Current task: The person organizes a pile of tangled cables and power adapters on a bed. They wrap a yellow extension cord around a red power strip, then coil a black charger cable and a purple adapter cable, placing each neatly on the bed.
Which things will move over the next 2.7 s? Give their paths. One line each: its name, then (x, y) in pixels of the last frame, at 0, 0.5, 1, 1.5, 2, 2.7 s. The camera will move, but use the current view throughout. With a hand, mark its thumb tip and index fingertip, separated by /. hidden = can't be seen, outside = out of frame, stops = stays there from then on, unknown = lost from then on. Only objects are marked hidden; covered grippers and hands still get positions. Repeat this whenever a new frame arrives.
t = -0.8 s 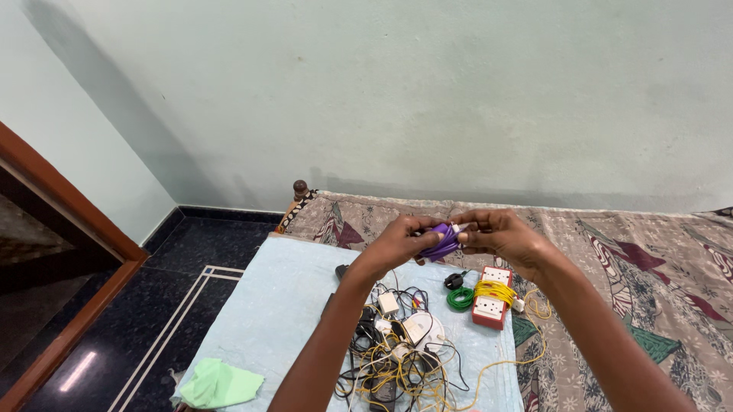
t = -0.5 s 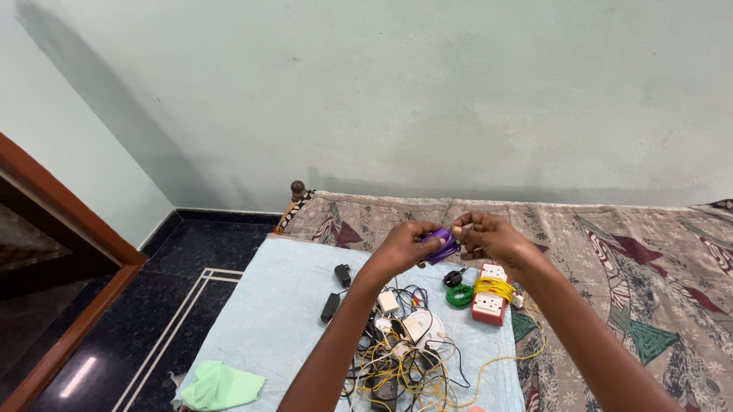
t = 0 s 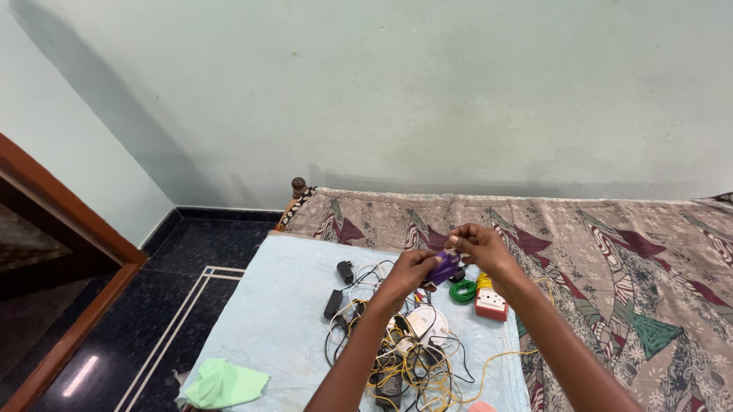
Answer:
purple adapter with coiled cable: (442, 268) (412, 303) (461, 366) (481, 389) (476, 346) (466, 327)
left hand: (437, 259)/(443, 262) (405, 301)/(411, 300) (457, 365)/(460, 357) (451, 395)/(437, 378) (430, 409)/(439, 365) (429, 382)/(437, 360)
right hand: (451, 241)/(448, 241) (460, 295)/(456, 290) (459, 362)/(458, 352) (475, 378)/(483, 374) (472, 344)/(484, 338) (469, 321)/(480, 325)

